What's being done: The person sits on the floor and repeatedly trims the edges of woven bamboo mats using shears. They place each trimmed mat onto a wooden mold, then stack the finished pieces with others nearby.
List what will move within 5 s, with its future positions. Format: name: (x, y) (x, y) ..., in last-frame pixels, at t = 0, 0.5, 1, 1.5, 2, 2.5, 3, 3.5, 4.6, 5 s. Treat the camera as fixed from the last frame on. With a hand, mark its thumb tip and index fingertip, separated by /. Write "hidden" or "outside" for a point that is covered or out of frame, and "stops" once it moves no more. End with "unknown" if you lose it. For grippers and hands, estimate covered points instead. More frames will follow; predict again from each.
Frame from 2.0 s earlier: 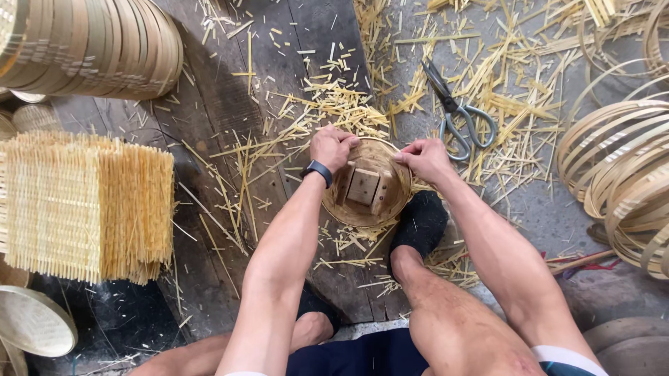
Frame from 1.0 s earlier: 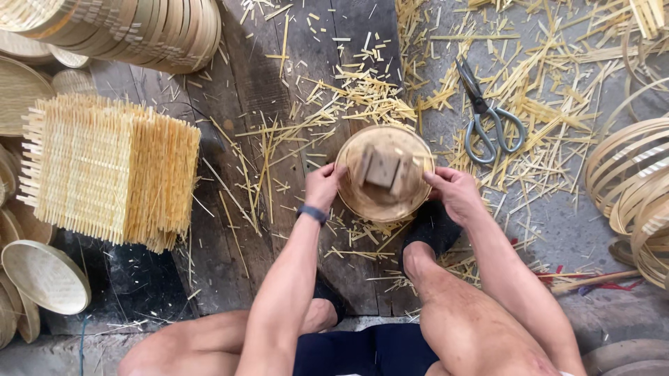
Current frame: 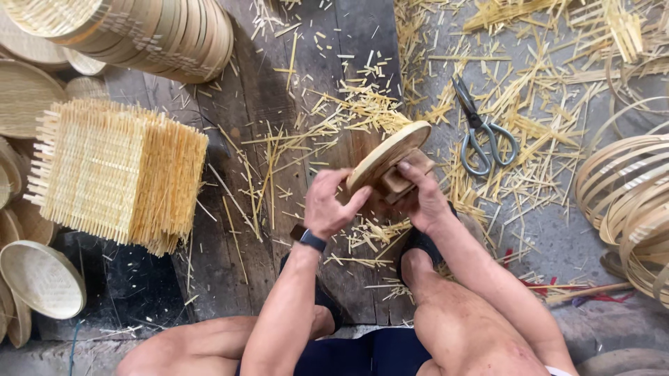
round wooden mold with handle: (393, 162) (387, 154) (385, 154) (421, 175) (387, 183) (359, 155) stops
round woven bamboo tray: (387, 153) (382, 142) (380, 141) (345, 146) (296, 148) (340, 163) (341, 156) outside outside outside
left hand: (362, 187)/(351, 170) (357, 141)/(356, 148) (353, 136)/(354, 142) (301, 135)/(306, 131) (236, 129)/(252, 131) (293, 132)/(303, 135) (390, 189)/(387, 166) (234, 67)/(246, 51) (97, 9)/outside (135, 61)/(78, 29)
right hand: (403, 163)/(396, 155) (384, 166)/(383, 151) (384, 168)/(383, 154) (444, 190)/(425, 167) (425, 176)/(412, 169) (398, 190)/(396, 186) (408, 197)/(411, 198) (418, 190)/(420, 187) (424, 195)/(428, 192) (423, 192)/(426, 190)

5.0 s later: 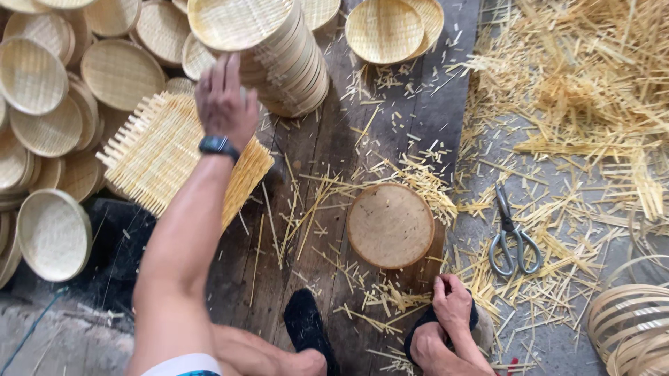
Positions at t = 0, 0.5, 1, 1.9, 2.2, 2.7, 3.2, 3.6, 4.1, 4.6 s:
woven bamboo mat: (162, 155) (168, 157) (306, 174) (405, 217) (402, 220) stops
thin bamboo hoop: hidden hidden hidden hidden hidden hidden hidden outside (599, 252) (634, 271)
bundle of bamboo hoops: hidden hidden hidden hidden hidden hidden outside outside (585, 242) (566, 257)
left hand: (255, 96)/(232, 62) (196, 183)/(184, 177) (277, 211)/(280, 211) (361, 220)/(359, 215) (362, 223)/(359, 217) (308, 209)/(285, 198) (275, 226)/(259, 218) (284, 230)/(273, 221) (289, 224)/(281, 214) (328, 198)/(320, 185)
right hand: (438, 279)/(440, 278) (434, 279)/(437, 278) (445, 273)/(444, 274) (442, 225)/(454, 216) (522, 238)/(532, 235) (626, 257)/outside (613, 268)/outside (617, 270)/(646, 270) (554, 278)/(558, 272) (597, 297)/(588, 292)

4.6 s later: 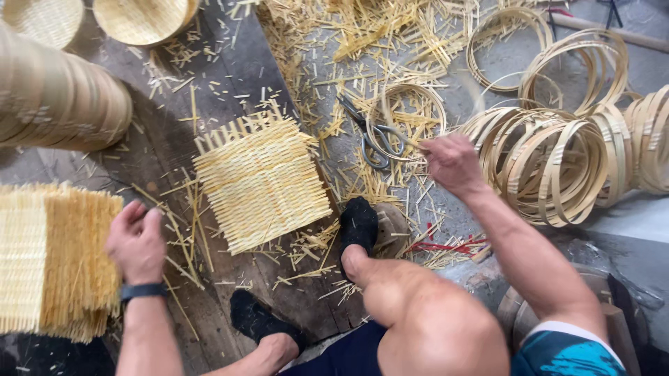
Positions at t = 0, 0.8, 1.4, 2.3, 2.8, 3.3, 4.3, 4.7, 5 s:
woven bamboo mat: (262, 184) (262, 184) (262, 184) (262, 184) (262, 184) (262, 184) (277, 171) (281, 162) (281, 172)
thin bamboo hoop: (439, 110) (236, 177) (243, 243) (266, 197) (267, 191) (269, 189) (273, 181) stops
left hand: (155, 211)/(139, 203) (144, 208)/(172, 190) (160, 219)/(180, 234) (225, 213)/(222, 212) (230, 210)/(222, 207) (234, 209)/(225, 206) (249, 149)/(247, 145) (251, 149)/(249, 146) (253, 150)/(252, 148)
right hand: (428, 148)/(421, 148) (312, 177)/(276, 140) (254, 182)/(243, 176) (304, 176)/(308, 169) (303, 167)/(306, 163) (304, 166)/(307, 162) (265, 238)/(247, 207) stops

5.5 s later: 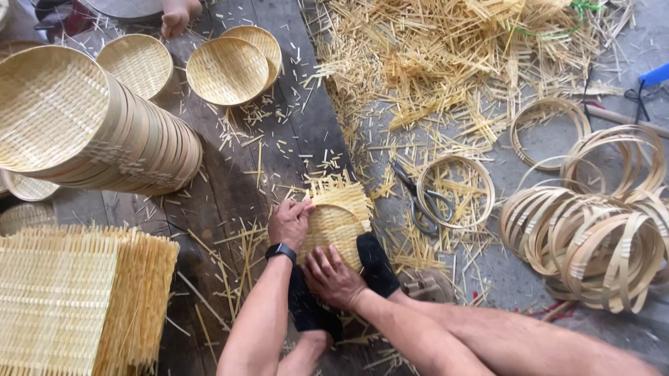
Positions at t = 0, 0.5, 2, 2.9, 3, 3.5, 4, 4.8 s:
round wooden mold with handle: hidden hidden hidden (335, 260) (329, 256) (339, 263) (356, 248) (348, 244)
woven bamboo mat: (334, 225) (331, 237) (321, 256) (335, 258) (327, 254) (339, 258) (356, 243) (348, 239)
thin bamboo hoop: (330, 240) (328, 244) (320, 262) (336, 262) (329, 257) (339, 263) (356, 248) (348, 244)
left hand: (310, 202)/(307, 197) (309, 205)/(308, 203) (275, 244)/(278, 251) (350, 296)/(352, 293) (344, 305)/(345, 298) (272, 274)/(269, 277) (342, 260)/(323, 240) (358, 268)/(339, 226)
right hand: (312, 280)/(300, 259) (325, 249)/(309, 235) (281, 226)/(295, 221) (395, 239)/(399, 225) (367, 254)/(371, 229) (347, 288)/(316, 251) (379, 238)/(385, 214) (422, 229)/(437, 209)

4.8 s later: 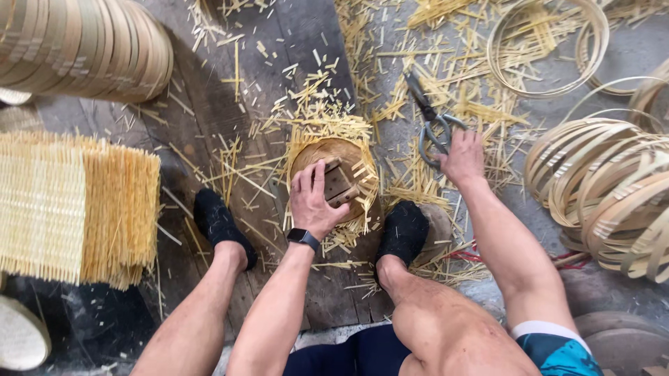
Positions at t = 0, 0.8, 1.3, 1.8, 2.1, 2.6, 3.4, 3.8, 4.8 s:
round wooden mold with handle: (331, 180) (320, 176) (313, 178) (320, 175) (322, 177) (324, 179) (327, 181) (326, 178) (332, 183)
woven bamboo mat: (331, 174) (320, 173) (312, 175) (320, 173) (321, 176) (324, 178) (327, 180) (326, 177) (332, 182)
thin bamboo hoop: (331, 180) (320, 176) (313, 178) (320, 175) (322, 177) (324, 179) (327, 181) (326, 178) (332, 183)
metal shears: (432, 118) (363, 197) (396, 198) (382, 188) (391, 176) (380, 161) (394, 181) (392, 174) (385, 152)
left hand: (344, 204)/(321, 160) (340, 195)/(296, 164) (340, 187)/(287, 162) (347, 170)/(286, 172) (348, 171)/(287, 173) (349, 176)/(290, 172) (352, 177)/(291, 169) (351, 178)/(292, 166) (349, 202)/(314, 153)
right hand: (435, 157)/(458, 132) (365, 198)/(371, 199) (402, 207)/(427, 196) (393, 198)/(416, 186) (413, 182)/(423, 176) (398, 166)/(416, 158) (400, 196)/(415, 177) (400, 182)/(419, 176) (401, 156)/(417, 156)

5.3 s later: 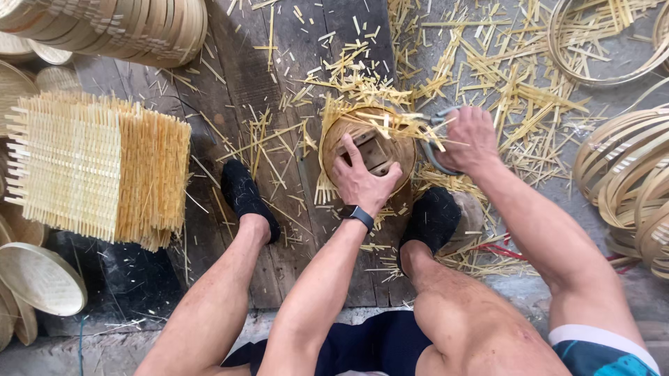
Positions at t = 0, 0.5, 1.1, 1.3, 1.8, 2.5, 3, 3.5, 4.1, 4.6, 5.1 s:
round wooden mold with handle: (368, 153) (371, 156) (370, 161) (372, 161) (366, 163) (362, 162) (362, 160) (365, 159) (365, 155) (367, 156) (382, 171)
woven bamboo mat: (367, 151) (371, 155) (370, 160) (372, 161) (366, 163) (362, 162) (362, 160) (365, 159) (365, 155) (367, 156) (382, 171)
thin bamboo hoop: (368, 153) (371, 156) (370, 161) (372, 161) (366, 163) (362, 162) (362, 160) (365, 159) (365, 155) (367, 156) (382, 171)
metal shears: (433, 128) (434, 127) (442, 131) (434, 124) (424, 125) (432, 132) (429, 131) (428, 128) (490, 116) stops
left hand: (396, 167)/(342, 132) (388, 183)/(364, 127) (370, 193)/(388, 144) (367, 195)/(393, 148) (392, 178)/(337, 140) (369, 195)/(353, 136) (384, 183)/(345, 131) (368, 192)/(366, 133) (392, 174)/(337, 136) (365, 155)/(326, 133) (367, 132)/(363, 128)
right hand: (446, 138)/(459, 128) (450, 135)/(461, 128) (455, 138)/(474, 133) (442, 133)/(461, 122) (447, 133)/(453, 120) (457, 129)/(465, 132) (452, 133)/(466, 129) (443, 148)/(461, 129) (485, 152)/(519, 127) (442, 172)/(440, 169) (410, 138)/(411, 134)

